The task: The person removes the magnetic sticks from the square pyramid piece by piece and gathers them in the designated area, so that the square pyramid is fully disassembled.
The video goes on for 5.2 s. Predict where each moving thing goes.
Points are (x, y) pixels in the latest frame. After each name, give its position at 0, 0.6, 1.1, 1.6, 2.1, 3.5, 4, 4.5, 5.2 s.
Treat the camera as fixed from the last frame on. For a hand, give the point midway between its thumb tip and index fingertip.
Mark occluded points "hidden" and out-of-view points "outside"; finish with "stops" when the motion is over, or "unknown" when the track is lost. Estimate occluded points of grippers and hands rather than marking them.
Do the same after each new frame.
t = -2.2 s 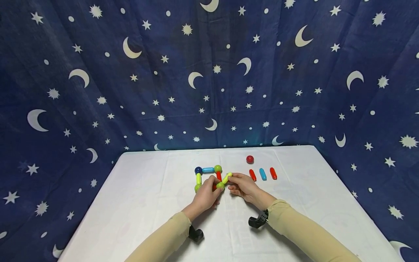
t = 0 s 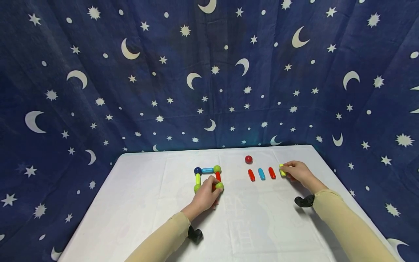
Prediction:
green magnetic ball: (220, 187) (220, 186) (220, 187) (219, 187) (219, 187) (221, 186) (221, 186) (223, 185) (228, 180)
light blue magnetic stick: (208, 170) (208, 170) (208, 170) (208, 170) (208, 170) (208, 170) (208, 170) (208, 170) (203, 179)
dark blue magnetic ball: (198, 171) (198, 171) (198, 171) (198, 171) (198, 171) (198, 171) (198, 171) (198, 171) (194, 185)
red magnetic stick: (214, 186) (214, 186) (214, 186) (209, 188) (211, 187) (213, 187) (214, 187) (211, 189) (217, 197)
left hand: (223, 188) (222, 188) (222, 188) (214, 186) (217, 188) (216, 189) (216, 189) (214, 191) (218, 200)
right hand: (285, 168) (284, 171) (285, 170) (273, 161) (226, 186) (222, 187) (222, 187) (224, 186) (227, 181)

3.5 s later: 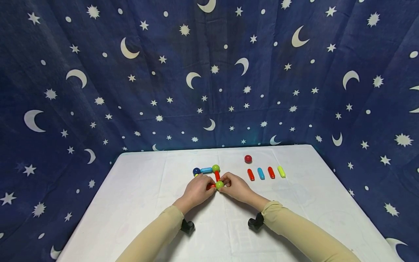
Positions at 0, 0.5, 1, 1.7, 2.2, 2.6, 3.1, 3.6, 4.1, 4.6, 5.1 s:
green magnetic ball: (220, 186) (220, 185) (222, 185) (227, 179) (225, 179) (224, 178) (224, 178) (224, 178) (227, 170) (258, 153) (258, 158)
green magnetic ball: (216, 168) (216, 168) (216, 169) (209, 172) (204, 183) hidden hidden hidden hidden (203, 183) (204, 182)
light blue magnetic stick: (206, 170) (206, 170) (206, 170) (202, 178) (204, 189) (205, 197) stops
dark blue magnetic ball: (196, 172) (196, 172) (196, 172) (194, 184) (199, 196) (203, 205) stops
yellow-green magnetic stick: (197, 175) (197, 175) hidden hidden (219, 211) (214, 209) stops
red magnetic stick: (213, 186) (213, 186) (210, 188) (216, 197) (229, 202) stops
left hand: (215, 188) (215, 188) (213, 190) (218, 200) (227, 197) (221, 182) (222, 182) (221, 183) (219, 183) (209, 184) (209, 184)
right hand: (221, 187) (221, 187) (223, 186) (226, 180) (225, 179) (225, 179) (225, 180) (225, 180) (229, 171) (261, 153) (261, 158)

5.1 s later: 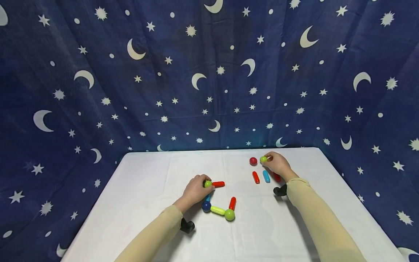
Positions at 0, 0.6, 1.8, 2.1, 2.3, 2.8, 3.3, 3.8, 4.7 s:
red magnetic stick: (219, 184) (219, 184) (228, 187) (228, 187) (229, 187) (229, 187) (229, 187) (232, 184) (298, 173)
green magnetic ball: (208, 184) (208, 184) (220, 183) stops
red magnetic stick: (232, 204) (233, 203) (235, 213) stops
left hand: (213, 186) (212, 186) (224, 185) stops
right hand: (266, 160) (266, 160) (230, 190) (230, 190) (230, 190) (230, 189) (230, 189) (234, 185) (302, 174)

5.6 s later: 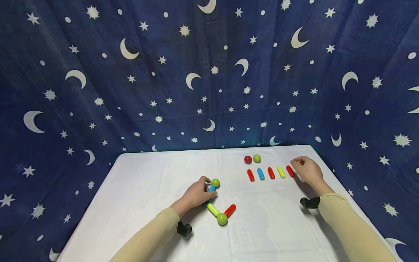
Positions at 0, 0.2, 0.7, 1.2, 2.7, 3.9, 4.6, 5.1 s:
green magnetic ball: (215, 183) (216, 182) (225, 182) (225, 181) (270, 153) (267, 157) stops
light blue magnetic stick: (212, 190) (212, 190) (218, 186) (218, 186) (216, 188) (217, 188) (216, 189) (222, 188)
dark blue magnetic ball: (205, 204) hidden hidden hidden hidden hidden (207, 191) (213, 186)
yellow-green magnetic stick: (213, 210) (212, 209) (209, 203) (209, 203) (209, 203) (208, 203) (209, 203) (210, 198)
green magnetic ball: (222, 219) (222, 218) (211, 214) (211, 214) (210, 214) (210, 215) (211, 214) (208, 209)
red magnetic stick: (230, 211) (230, 211) (223, 212) (223, 212) stops
left hand: (215, 188) (215, 190) (221, 187) (220, 188) (219, 190) (216, 187) (206, 192) (215, 187)
right hand: (295, 162) (282, 156) (233, 178) (225, 184) (272, 153) (271, 157) (251, 153) (223, 188)

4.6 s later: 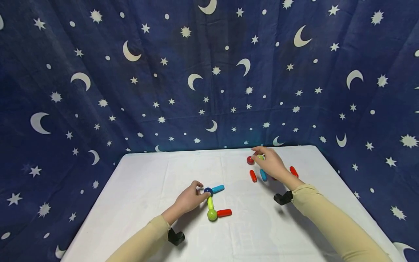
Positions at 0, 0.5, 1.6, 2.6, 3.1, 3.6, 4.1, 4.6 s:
light blue magnetic stick: (218, 189) (224, 189) (227, 189) (290, 162) (304, 170) stops
dark blue magnetic ball: (208, 191) (215, 186) (219, 186) (220, 186) (219, 186) (219, 187) (219, 187) (229, 189)
yellow-green magnetic stick: (210, 203) (212, 199) (215, 197) (215, 197) (215, 197) (215, 198) (215, 195) (220, 191)
green magnetic ball: (212, 215) (209, 210) (210, 207) (210, 207) (209, 207) (210, 207) (210, 208) hidden
red magnetic stick: (224, 213) (221, 213) (221, 212) (221, 212) (221, 212) (221, 212) (221, 213) (213, 208)
left hand: (207, 192) (217, 188) (223, 187) (222, 187) (222, 187) (222, 187) (218, 195) (224, 193)
right hand: (253, 154) (225, 189) (228, 190) (290, 160) (308, 170) (306, 171) (302, 156) (239, 182)

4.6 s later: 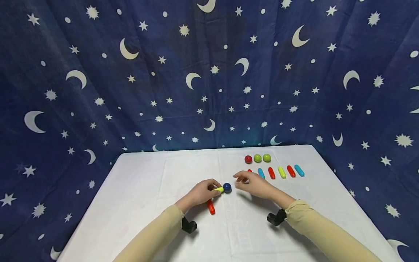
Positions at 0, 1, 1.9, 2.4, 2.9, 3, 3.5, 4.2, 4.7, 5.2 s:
dark blue magnetic ball: (227, 188) (227, 188) (229, 187) (256, 157) (278, 153) (277, 154) stops
green magnetic ball: hidden hidden hidden hidden hidden hidden hidden hidden (205, 194) (212, 189)
left hand: (222, 192) (222, 192) (222, 192) (220, 194) (219, 195) (219, 194) (219, 195) (216, 189) (208, 193) (216, 188)
right hand: (237, 182) (226, 189) (229, 188) (257, 158) (282, 154) (281, 155) (281, 157) (283, 153) (251, 156) (223, 193)

